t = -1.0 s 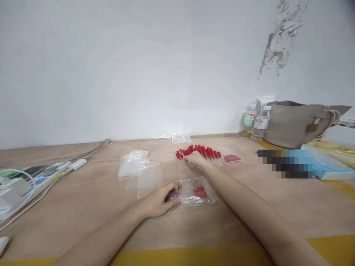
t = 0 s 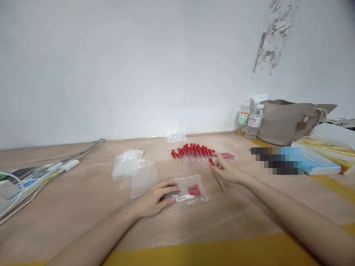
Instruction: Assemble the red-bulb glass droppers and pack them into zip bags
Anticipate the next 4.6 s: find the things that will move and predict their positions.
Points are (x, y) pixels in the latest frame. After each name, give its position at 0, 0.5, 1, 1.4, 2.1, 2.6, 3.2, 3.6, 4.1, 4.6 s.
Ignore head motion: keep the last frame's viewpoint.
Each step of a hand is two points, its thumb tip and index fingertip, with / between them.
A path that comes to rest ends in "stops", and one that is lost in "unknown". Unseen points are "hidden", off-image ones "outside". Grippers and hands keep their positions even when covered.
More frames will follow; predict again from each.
red-bulb glass dropper: (217, 174) (211, 170) (201, 178) (189, 187) hidden hidden hidden hidden hidden hidden
red-bulb glass dropper: hidden hidden hidden hidden (201, 150) (211, 148) (212, 175) (200, 181) (189, 186) (184, 183)
right hand: (211, 168)/(210, 156) (212, 164)/(219, 164) (207, 175)/(210, 174) (201, 186)/(195, 181) (197, 146)/(198, 148) (213, 140)/(215, 137) (214, 167)/(219, 166) (207, 181)/(209, 178) (201, 182)/(196, 181) (203, 179)/(200, 179)

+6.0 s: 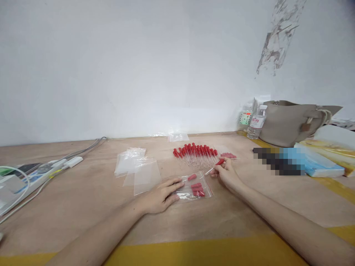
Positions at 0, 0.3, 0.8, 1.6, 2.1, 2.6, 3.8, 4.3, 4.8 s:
clear zip bag: (191, 187) (191, 187) (192, 188) (193, 188) (227, 150) (228, 156) stops
clear zip bag: (147, 177) (147, 177) (147, 177) (147, 177) (148, 173) (153, 177) (174, 192) (179, 193) (181, 189)
red-bulb glass dropper: (214, 168) (206, 176) (193, 183) hidden hidden hidden hidden hidden hidden
red-bulb glass dropper: hidden hidden hidden hidden hidden hidden (211, 159) (206, 171) (213, 169)
right hand: (214, 166)/(219, 159) (209, 179)/(211, 174) (202, 180)/(199, 177) (197, 181)/(198, 182) (238, 146)/(238, 145) (229, 158)/(241, 154) (210, 156)/(212, 143) (204, 169)/(211, 161) (213, 165)/(220, 159)

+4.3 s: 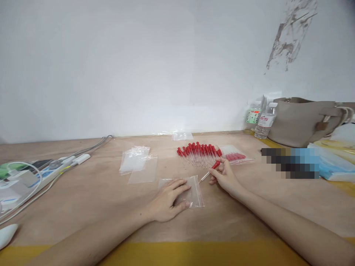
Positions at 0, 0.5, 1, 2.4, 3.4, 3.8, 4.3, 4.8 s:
clear zip bag: (182, 192) (184, 189) (185, 188) (193, 187) (195, 184) stops
red-bulb glass dropper: (210, 171) (217, 169) (205, 177) (194, 187) stops
red-bulb glass dropper: hidden hidden hidden hidden (204, 142) (219, 168) (203, 179) (193, 184)
left hand: (189, 205)/(192, 187) (192, 200)/(195, 183) (192, 199)/(194, 180) (184, 195)/(187, 179) (183, 194)/(190, 184) (183, 194)/(190, 183) (183, 194)/(187, 173) (185, 195)/(182, 188)
right hand: (208, 168)/(216, 161) (217, 165)/(225, 159) (207, 173)/(210, 171) (203, 184)/(206, 186) (200, 138)/(201, 137) (223, 155)/(227, 157) (209, 180)/(210, 178) (210, 156)/(209, 157)

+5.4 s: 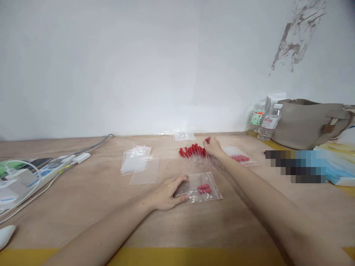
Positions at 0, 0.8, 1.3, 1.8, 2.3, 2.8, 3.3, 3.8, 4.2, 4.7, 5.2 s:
red-bulb glass dropper: (209, 146) (206, 181) (204, 181) (198, 183) (196, 187) (196, 187) (196, 187) hidden hidden hidden hidden
red-bulb glass dropper: hidden hidden hidden hidden (215, 153) (208, 148) (226, 171) (220, 177) (212, 182) (199, 183) (197, 185)
right hand: (205, 141)/(206, 141) (214, 175)/(216, 174) (211, 179)/(211, 179) (210, 184)/(207, 184) (213, 152)/(211, 152) (205, 144)/(206, 143) (232, 160)/(235, 160) (224, 168)/(225, 167) (218, 182)/(218, 177) (212, 185)/(207, 176) (218, 155)/(215, 155)

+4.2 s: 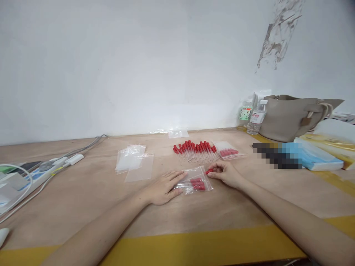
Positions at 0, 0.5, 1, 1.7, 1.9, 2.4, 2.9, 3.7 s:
red-bulb glass dropper: (203, 174) (192, 176) (190, 178) (190, 178) (190, 178) (190, 178) hidden hidden
red-bulb glass dropper: hidden hidden (212, 152) (206, 143) (220, 147) (208, 166) (193, 174) hidden
right hand: (209, 174)/(209, 170) (203, 177)/(199, 169) (209, 150)/(207, 150) (204, 134)/(204, 135) (220, 136)/(221, 138) (214, 159)/(218, 159) (201, 173)/(199, 173) (196, 170)/(199, 172)

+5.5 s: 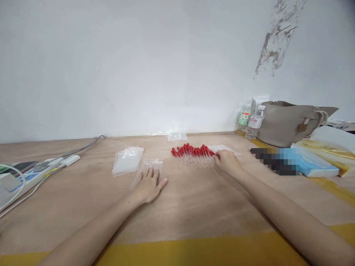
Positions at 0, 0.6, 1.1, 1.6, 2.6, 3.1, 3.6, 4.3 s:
clear zip bag: (149, 173) (177, 187) (182, 191) (184, 189) (190, 182) stops
red-bulb glass dropper: hidden (206, 153) (211, 169) (201, 177) (193, 188) stops
red-bulb glass dropper: hidden hidden hidden hidden hidden (204, 151) (216, 149) (203, 179)
left hand: (167, 179)/(159, 170) (179, 206)/(187, 196) (186, 202)/(190, 185) (188, 199)/(191, 180) (177, 197)/(184, 185) (178, 199)/(187, 189) unknown
right hand: (215, 156)/(215, 158) (204, 148)/(206, 146) (217, 155)/(218, 155) (207, 170)/(209, 169) (204, 182)/(202, 188) (202, 147)/(203, 148) (215, 141)/(217, 140) (210, 181)/(211, 177)

